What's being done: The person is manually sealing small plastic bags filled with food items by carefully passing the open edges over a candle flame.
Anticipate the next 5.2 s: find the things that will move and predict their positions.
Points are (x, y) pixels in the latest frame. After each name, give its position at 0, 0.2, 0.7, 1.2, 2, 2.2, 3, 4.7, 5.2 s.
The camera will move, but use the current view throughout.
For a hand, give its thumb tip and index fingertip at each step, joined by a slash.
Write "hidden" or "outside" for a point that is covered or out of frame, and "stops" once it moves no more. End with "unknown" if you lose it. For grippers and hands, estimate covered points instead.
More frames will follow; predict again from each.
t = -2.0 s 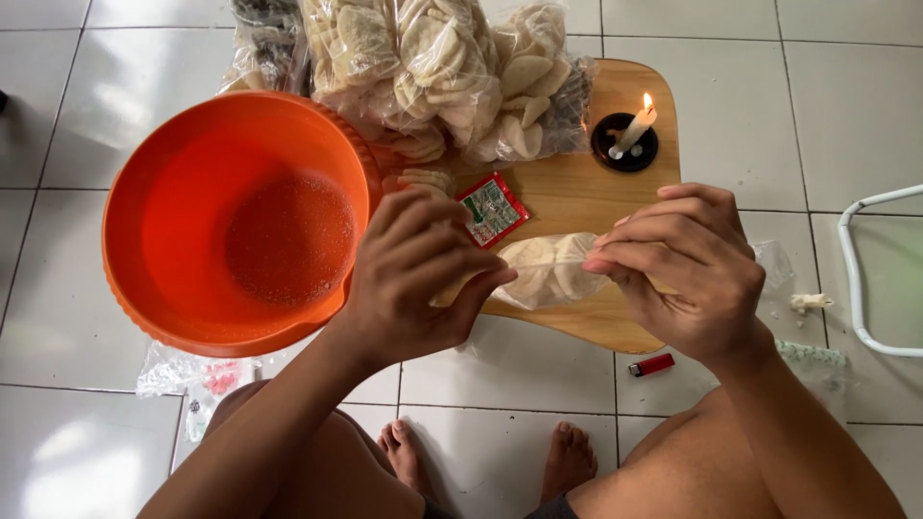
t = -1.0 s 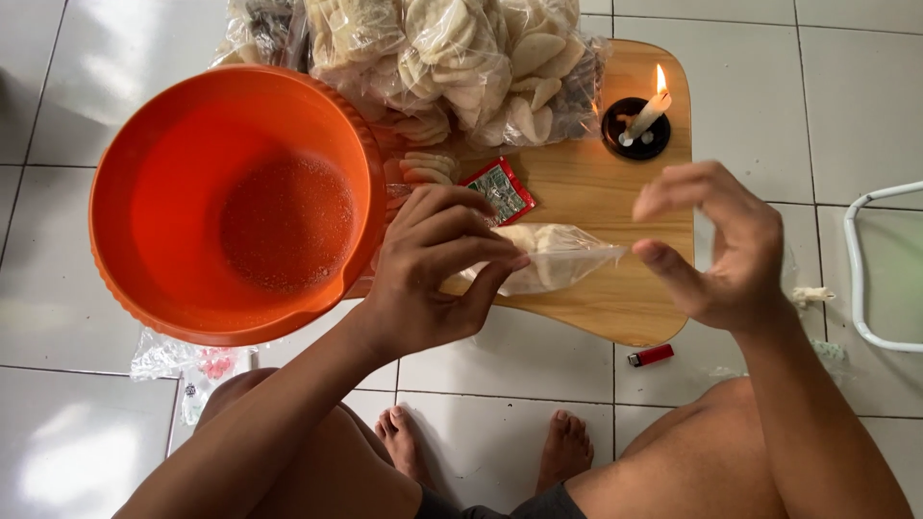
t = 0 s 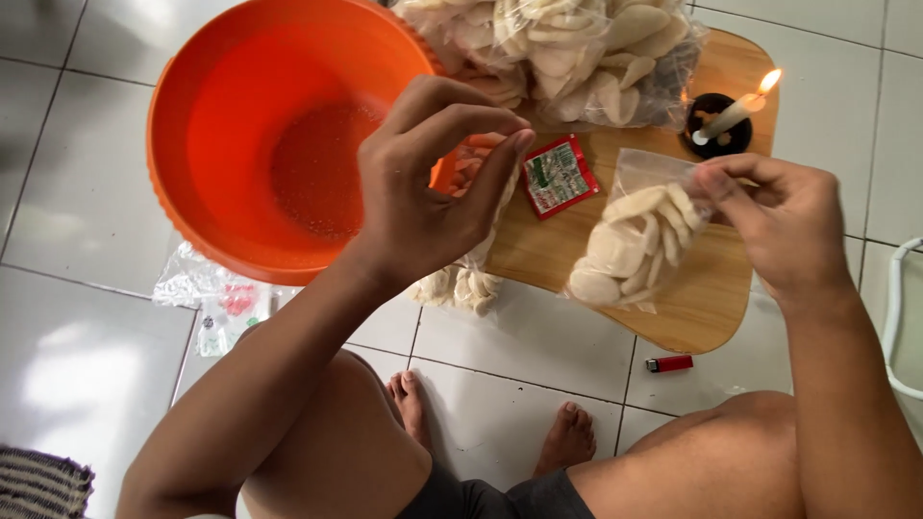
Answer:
small clear bag of white crackers: (635, 235) (601, 224) (579, 217) (595, 240) stops
small clear bag of stacked white crackers: (480, 176) (480, 176) (465, 199) (451, 221) (456, 167) (492, 187) (545, 199) hidden hidden
left hand: (526, 130)/(520, 133) (525, 146)/(525, 137) (474, 183)/(485, 162) (430, 179)/(450, 153) (446, 134)/(440, 68) (531, 147)/(526, 116) (535, 139)/(545, 119) unknown
right hand: (701, 175)/(697, 171) (646, 155)/(645, 159) (677, 138)/(687, 124) (498, 152)/(533, 122) (529, 182)/(583, 136) (536, 210)/(602, 167) (590, 154)/(594, 124) unknown

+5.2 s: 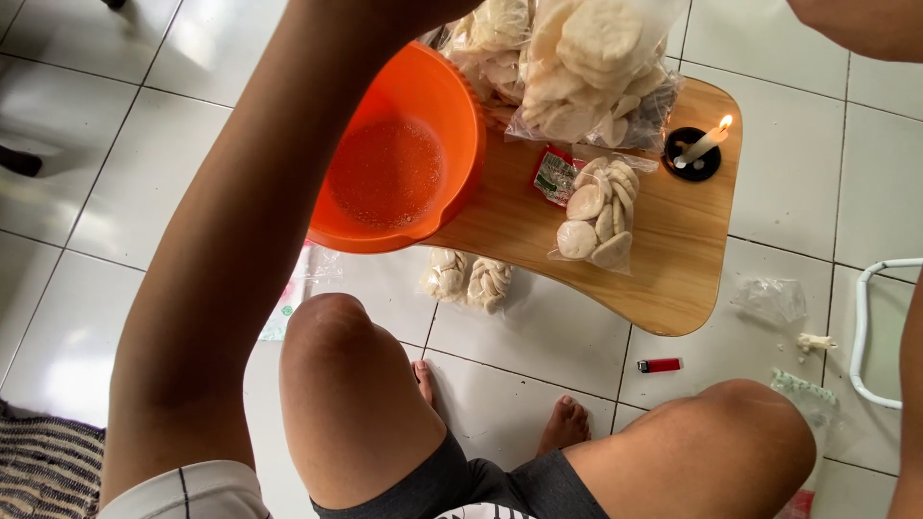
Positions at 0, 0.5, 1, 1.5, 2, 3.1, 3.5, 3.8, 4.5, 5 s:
small clear bag of stacked white crackers: hidden (581, 145) (544, 187) (537, 177) (539, 179) (550, 192) stops

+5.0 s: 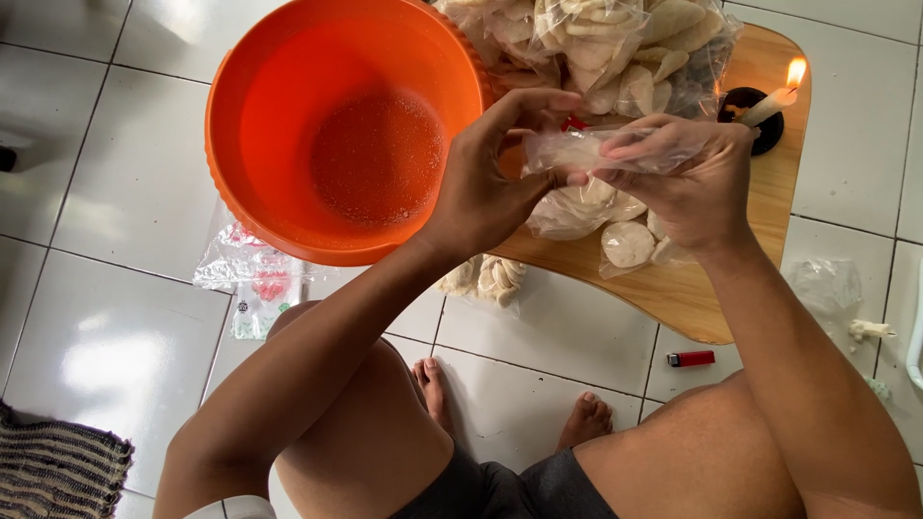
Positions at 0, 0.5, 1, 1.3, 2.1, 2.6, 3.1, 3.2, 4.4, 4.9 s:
small clear bag of stacked white crackers: (583, 185) (592, 188) (589, 182) (586, 182) (590, 177) (590, 179) (597, 172) (595, 170) (557, 184) (589, 150)
left hand: (591, 172)/(576, 104) (560, 150)/(568, 154) (543, 134)/(554, 128) (515, 139)/(557, 151) (567, 145)/(562, 110) (601, 168)/(589, 130) (576, 135)/(588, 131) (576, 133)/(589, 133) (538, 109)/(532, 66) (560, 55)/(514, 84)
right hand: (596, 175)/(614, 160) (646, 181)/(656, 154) (666, 158)/(663, 174) (668, 158)/(657, 168) (648, 171)/(652, 113) (622, 164)/(638, 151) (647, 163)/(675, 146) (643, 164)/(670, 139) (564, 243)/(564, 203) (686, 79)/(707, 90)

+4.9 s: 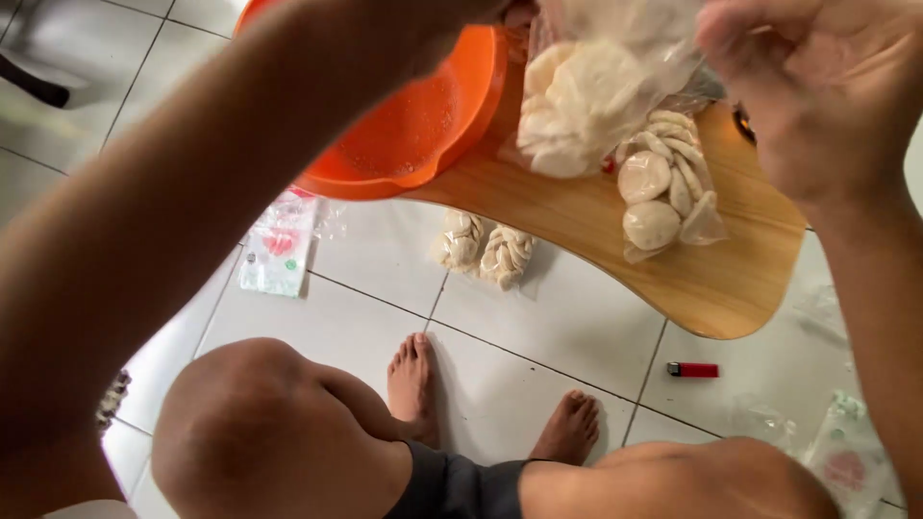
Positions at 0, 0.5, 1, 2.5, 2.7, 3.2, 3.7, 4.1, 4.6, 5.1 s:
small clear bag of stacked white crackers: (591, 89) (591, 177) (591, 319) (533, 332) (533, 332) (529, 320) (529, 321) (540, 323) (529, 298) (554, 295)

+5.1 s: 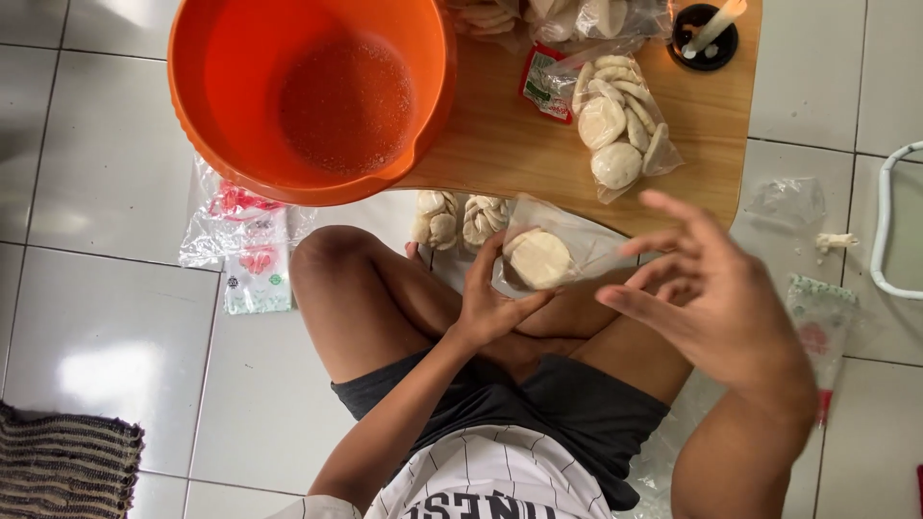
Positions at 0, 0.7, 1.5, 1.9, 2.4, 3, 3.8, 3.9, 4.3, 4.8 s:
small clear bag of stacked white crackers: (545, 254) (557, 253) (576, 276) (563, 267) (576, 299) (578, 285) (578, 245) (580, 248) (543, 259) (567, 261)
left hand: (554, 288)/(515, 229) (577, 287)/(553, 221) (565, 279)/(568, 264) (585, 318)/(576, 237) (553, 298)/(567, 279) (559, 259)/(562, 245) (571, 247)/(548, 223) (567, 247)/(549, 217) (558, 242)/(530, 212) (577, 272)/(571, 216)
right hand: (604, 305)/(645, 194) (545, 292)/(574, 213) (586, 286)/(608, 273) (599, 268)/(590, 260) (563, 323)/(570, 260) (574, 268)/(580, 257) (623, 223)/(605, 231) (628, 222)/(605, 228) (575, 238)/(586, 211) (596, 238)/(601, 224)

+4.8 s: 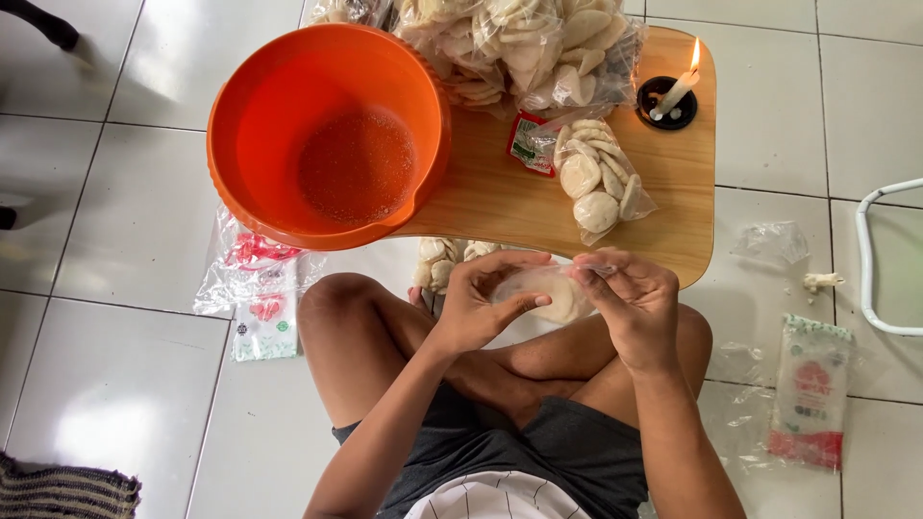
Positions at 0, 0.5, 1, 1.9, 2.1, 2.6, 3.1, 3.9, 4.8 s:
small clear bag of stacked white crackers: (548, 294) (546, 321) (544, 310) (564, 305) (561, 300) (552, 312) (541, 320) (558, 319) (542, 276)
left hand: (556, 302)/(549, 253) (553, 302)/(550, 289) (529, 282)/(531, 270) (496, 313)/(530, 316) (532, 319)/(531, 306) (526, 310)/(522, 294) (531, 318)/(518, 283) (530, 307)/(524, 316) (534, 276)/(531, 258)
right hand: (573, 272)/(577, 260) (555, 307)/(568, 270) (572, 295)/(577, 282) (630, 285)/(608, 297) (604, 297)/(594, 286) (582, 305)/(581, 266) (549, 314)/(548, 310) (580, 304)/(586, 302) (549, 277)/(555, 276)

